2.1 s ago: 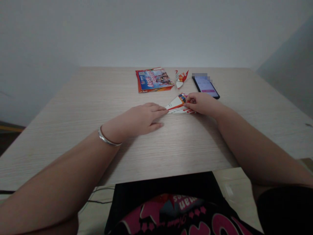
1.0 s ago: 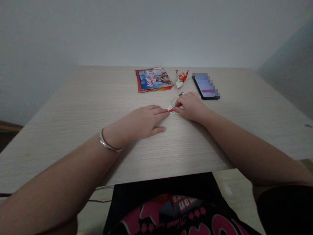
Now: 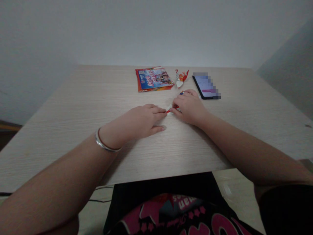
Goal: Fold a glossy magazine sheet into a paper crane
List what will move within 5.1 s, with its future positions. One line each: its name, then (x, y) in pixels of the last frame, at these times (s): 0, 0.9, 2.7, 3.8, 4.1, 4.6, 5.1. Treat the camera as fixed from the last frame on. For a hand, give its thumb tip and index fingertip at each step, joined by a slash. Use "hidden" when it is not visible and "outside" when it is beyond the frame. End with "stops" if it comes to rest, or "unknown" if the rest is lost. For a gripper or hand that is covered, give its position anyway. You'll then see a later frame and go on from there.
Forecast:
left hand: (164, 128)/(167, 115) (162, 117)/(163, 115) (163, 123)/(164, 117) (155, 121)/(151, 123) (157, 118)/(161, 116) (162, 123)/(165, 114) (168, 128)/(168, 113)
right hand: (170, 109)/(174, 109) (169, 113)/(170, 112) (168, 109)/(170, 110) (168, 109)/(170, 109) (169, 110)/(170, 110) (173, 108)/(175, 108) (173, 106)/(175, 102)

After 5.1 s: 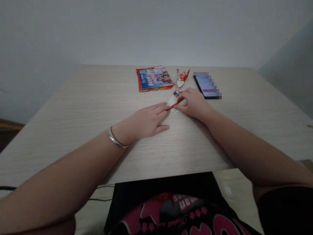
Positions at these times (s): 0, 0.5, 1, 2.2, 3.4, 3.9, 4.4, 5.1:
left hand: (169, 128)/(169, 113) (171, 129)/(171, 111) (171, 132)/(173, 112) (165, 125)/(162, 123) (166, 120)/(161, 123) unknown
right hand: (174, 106)/(176, 101) (184, 101)/(184, 97) (181, 103)/(180, 103) (177, 109)/(182, 103) (176, 116)/(168, 118) (188, 110)/(184, 112) (196, 106)/(195, 109) (178, 114)/(174, 113)

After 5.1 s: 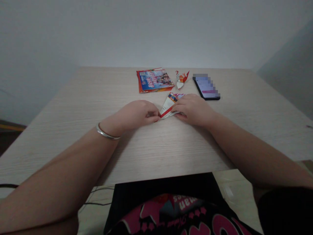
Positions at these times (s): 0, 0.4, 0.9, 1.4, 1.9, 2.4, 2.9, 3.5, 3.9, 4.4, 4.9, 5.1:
partly folded glossy magazine sheet: (170, 106) (168, 109) (169, 111) (171, 108) (172, 106) (170, 111) (177, 106) (172, 109) (173, 110) (176, 107) (181, 102) (184, 99)
left hand: (159, 118)/(157, 120) (164, 109)/(159, 112) (163, 113)/(159, 118) (158, 116)/(157, 118) (154, 114)/(153, 116) (161, 112)/(157, 113) (152, 117)/(151, 117) (159, 112)/(158, 113) (157, 117)/(155, 117) (156, 116)/(153, 116) (150, 113)/(148, 114) (147, 110)/(146, 111)
right hand: (175, 114)/(172, 113) (172, 108)/(170, 110) (172, 112)/(170, 112) (180, 108)/(176, 108) (183, 99)/(180, 98) (170, 107)/(171, 111) (180, 96)/(182, 101) (170, 101)/(172, 105) (172, 102)/(173, 105) (178, 97)/(180, 100) (186, 91)/(188, 94) (190, 88)/(191, 91)

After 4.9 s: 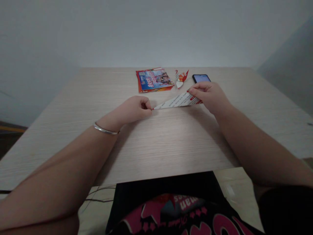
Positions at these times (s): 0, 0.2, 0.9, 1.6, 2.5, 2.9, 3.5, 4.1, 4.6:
partly folded glossy magazine sheet: (181, 101) (184, 97) (166, 106) (164, 110) (170, 111) (169, 107) (166, 98) (164, 102) (165, 103)
left hand: (149, 112)/(148, 113) (147, 109)/(146, 111) (158, 119)/(161, 103) (164, 131)/(159, 93) (157, 112)/(154, 108) (157, 110)/(155, 110) (149, 106)/(147, 108) (158, 107)/(148, 100) (149, 110)/(148, 103)
right hand: (185, 89)/(188, 93) (190, 86)/(190, 90) (178, 106)/(174, 108) (173, 111)/(166, 100) (186, 105)/(179, 108) (183, 102)/(177, 104) (181, 102)/(182, 106) (170, 105)/(177, 101) (184, 108)/(187, 106)

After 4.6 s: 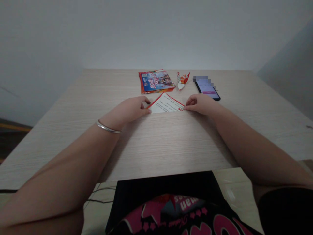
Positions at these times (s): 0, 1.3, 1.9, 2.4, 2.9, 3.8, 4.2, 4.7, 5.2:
partly folded glossy magazine sheet: (165, 104) (163, 100) (169, 102) (165, 104) (163, 105) (163, 106) (162, 106) (163, 110) (163, 109)
left hand: (149, 111)/(149, 104) (151, 113)/(159, 95) (159, 118)/(162, 113) (164, 118)/(167, 113) (161, 127)/(165, 118) (165, 127)/(170, 117) (163, 119)/(165, 122) (165, 122)/(164, 91) (164, 117)/(163, 86)
right hand: (183, 110)/(187, 108) (172, 105)/(169, 102) (178, 107)/(181, 107) (173, 107)/(174, 107) (170, 110)/(171, 97) (170, 107)/(166, 95) (169, 108)/(169, 104) (167, 112)/(166, 109) (167, 111)/(167, 111)

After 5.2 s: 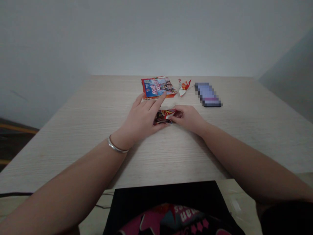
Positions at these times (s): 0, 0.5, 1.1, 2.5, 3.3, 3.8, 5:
partly folded glossy magazine sheet: (165, 116) (163, 116) (162, 112) (158, 122) (163, 110) (164, 109) (160, 113)
left hand: (167, 124)/(165, 94) (164, 120)/(165, 107) (163, 113)/(165, 109) (160, 116)/(164, 115) (160, 113)/(163, 107) (160, 112)/(164, 108) (160, 109)/(163, 115)
right hand: (169, 118)/(170, 118) (170, 116)/(166, 116) (164, 117)/(164, 109) (167, 118)/(166, 118) (171, 112)/(167, 111) (171, 111)/(169, 113) (169, 115)/(169, 116)

